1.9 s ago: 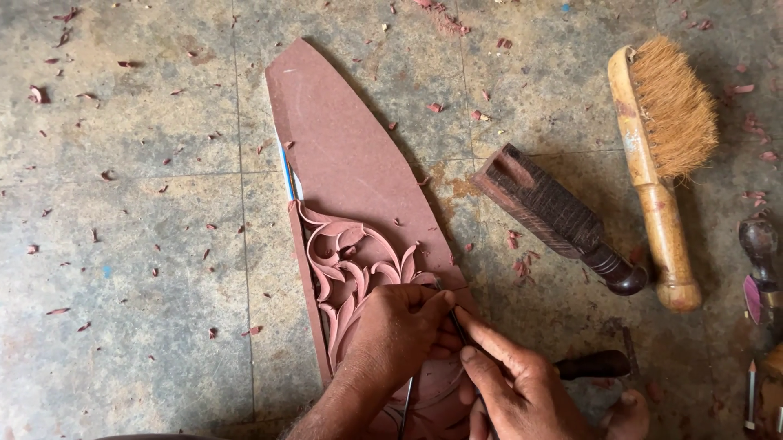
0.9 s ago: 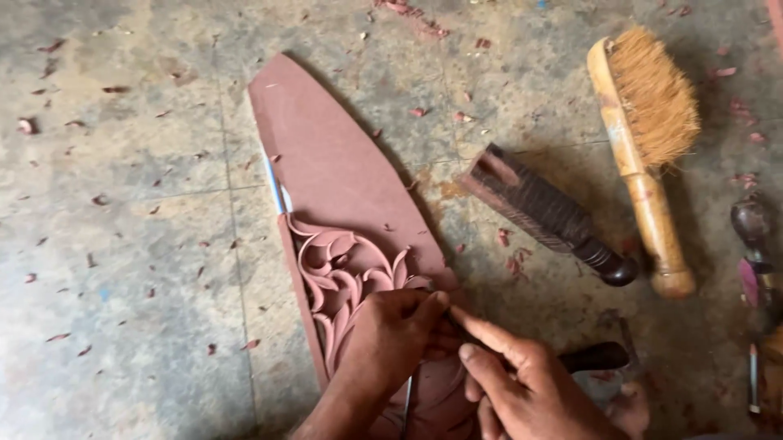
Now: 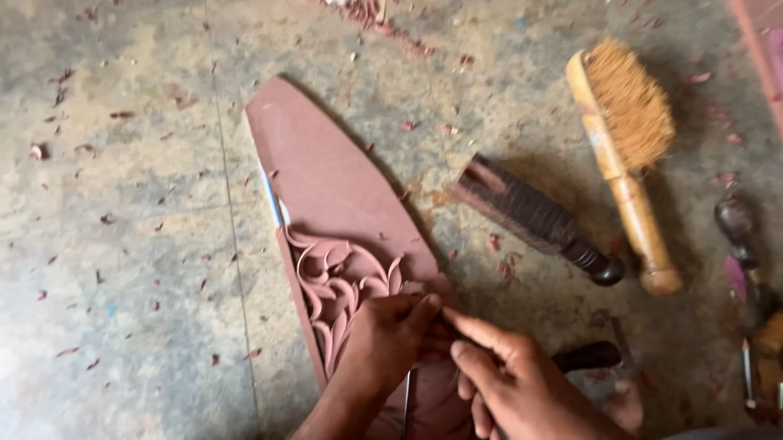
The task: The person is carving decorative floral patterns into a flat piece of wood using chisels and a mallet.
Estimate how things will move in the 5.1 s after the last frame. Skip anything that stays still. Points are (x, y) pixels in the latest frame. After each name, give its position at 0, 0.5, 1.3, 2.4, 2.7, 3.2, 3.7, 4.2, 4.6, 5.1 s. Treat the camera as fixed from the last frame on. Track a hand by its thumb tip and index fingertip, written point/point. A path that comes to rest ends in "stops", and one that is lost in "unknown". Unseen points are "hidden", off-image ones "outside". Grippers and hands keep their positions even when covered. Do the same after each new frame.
carving chisel with black handle: (475, 376) (483, 386) (491, 373) (500, 378) (498, 378) (507, 375) (505, 361) (510, 358) (506, 341) (519, 349)
right hand: (448, 355)/(439, 318) (455, 348)/(442, 317) (458, 339)/(443, 309) (465, 354)/(450, 316) (458, 343)/(442, 308) (462, 336)/(445, 306) (457, 329)/(439, 297) (465, 329)/(439, 298) (471, 322)/(443, 297) (472, 338)/(442, 310)

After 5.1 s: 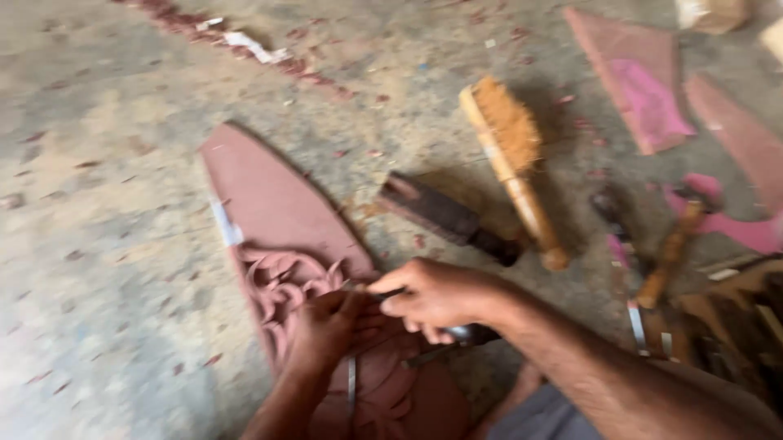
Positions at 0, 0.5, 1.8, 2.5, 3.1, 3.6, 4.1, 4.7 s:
carving chisel with black handle: (434, 318) (418, 335) (414, 336) (419, 320) (407, 310) (413, 309) (436, 281) (400, 327)
left hand: (360, 292)/(373, 303) (361, 288)/(383, 304) (359, 286)/(377, 302) (358, 280)/(376, 296) (350, 283)/(372, 295) (352, 294)/(371, 299) (345, 307)/(348, 306) (355, 279)/(374, 295)
right hand: (385, 311)/(363, 296) (384, 312)/(372, 290) (380, 312)/(370, 294) (377, 300)/(369, 287) (374, 299)/(357, 286) (384, 314)/(359, 294) (409, 265)/(392, 241) (376, 306)/(369, 290)

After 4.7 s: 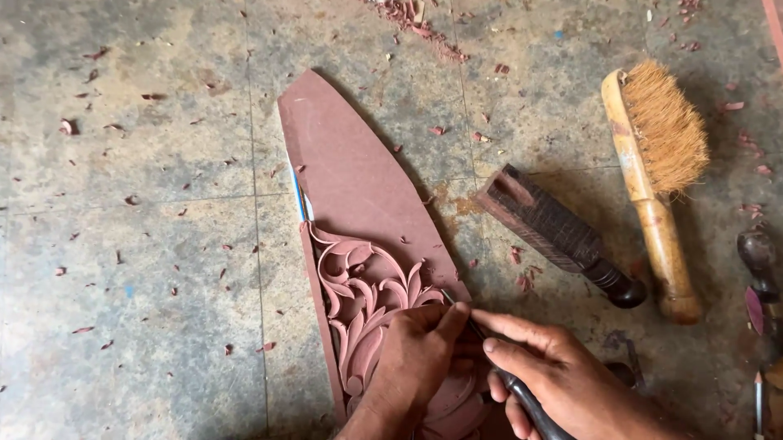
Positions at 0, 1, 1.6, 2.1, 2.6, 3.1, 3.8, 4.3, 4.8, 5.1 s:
carving chisel with black handle: (510, 379) (515, 377) (513, 379) (514, 364) (548, 337) (556, 338) (553, 331) (550, 348) (531, 344) (533, 338)
left hand: (463, 304)/(478, 327) (455, 303)/(473, 320) (446, 301)/(466, 318) (451, 305)/(470, 319) (467, 341)/(469, 334) (437, 352)/(431, 286) (427, 281)/(392, 270) (474, 336)/(473, 349) (454, 298)/(478, 319) (450, 299)/(476, 314)
right hand: (486, 347)/(468, 315) (483, 342)/(468, 311) (479, 340)/(458, 310) (476, 336)/(462, 310) (509, 300)/(486, 270) (519, 305)/(494, 268) (513, 284)/(513, 316) (495, 314)/(470, 285) (485, 316)/(457, 296) (483, 311)/(457, 297)

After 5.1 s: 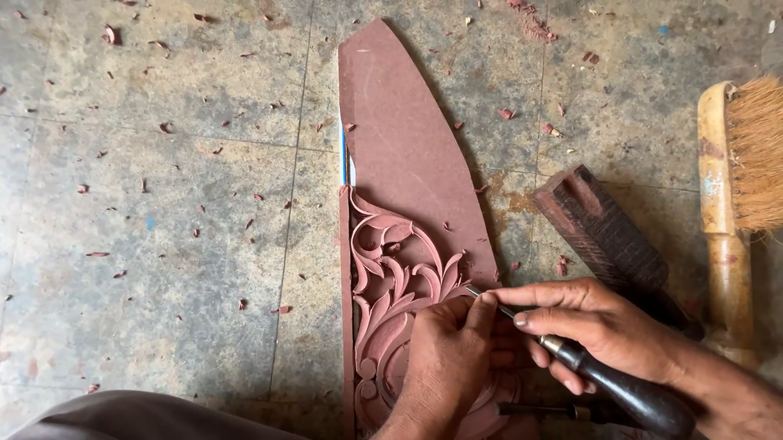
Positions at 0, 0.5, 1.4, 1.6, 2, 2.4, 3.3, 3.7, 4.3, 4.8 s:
carving chisel with black handle: (575, 358) (576, 355) (582, 351) (591, 345) (584, 342) (576, 337) (577, 341) (570, 354) (565, 350) (647, 339)
left hand: (491, 297)/(514, 319) (491, 295)/(519, 322) (487, 307)/(516, 326) (492, 303)/(515, 327) (493, 302)/(517, 325) (483, 302)/(510, 318) (481, 307)/(512, 325) (478, 308)/(507, 324) (476, 307)/(489, 319) (468, 283)/(445, 284)
right hand: (524, 318)/(493, 295) (525, 320)/(484, 297) (522, 325)/(486, 311) (527, 318)/(493, 304) (525, 318)/(490, 303) (521, 317)/(478, 305) (520, 321)/(482, 313) (510, 326)/(477, 314) (505, 320)/(469, 298) (588, 291)/(557, 257)

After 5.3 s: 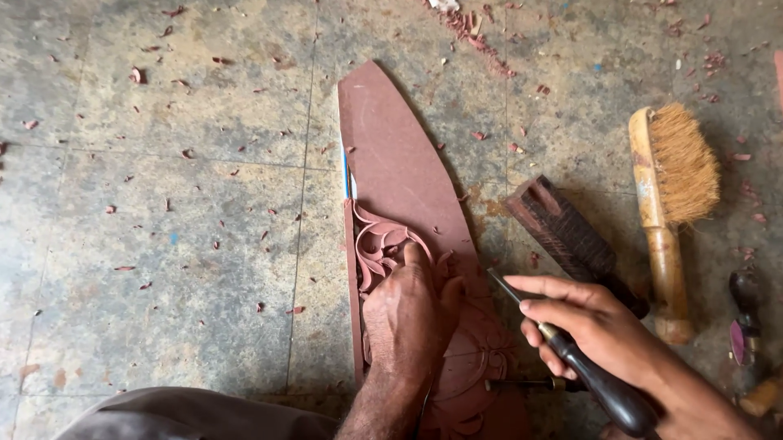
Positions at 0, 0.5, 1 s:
carving chisel with black handle: (566, 350) (538, 365) (554, 342)
left hand: (453, 281)/(423, 268) (482, 304)/(490, 322) (483, 295)/(496, 319)
right hand: (530, 305)/(509, 281) (503, 317)/(475, 300) (507, 309)/(484, 299)

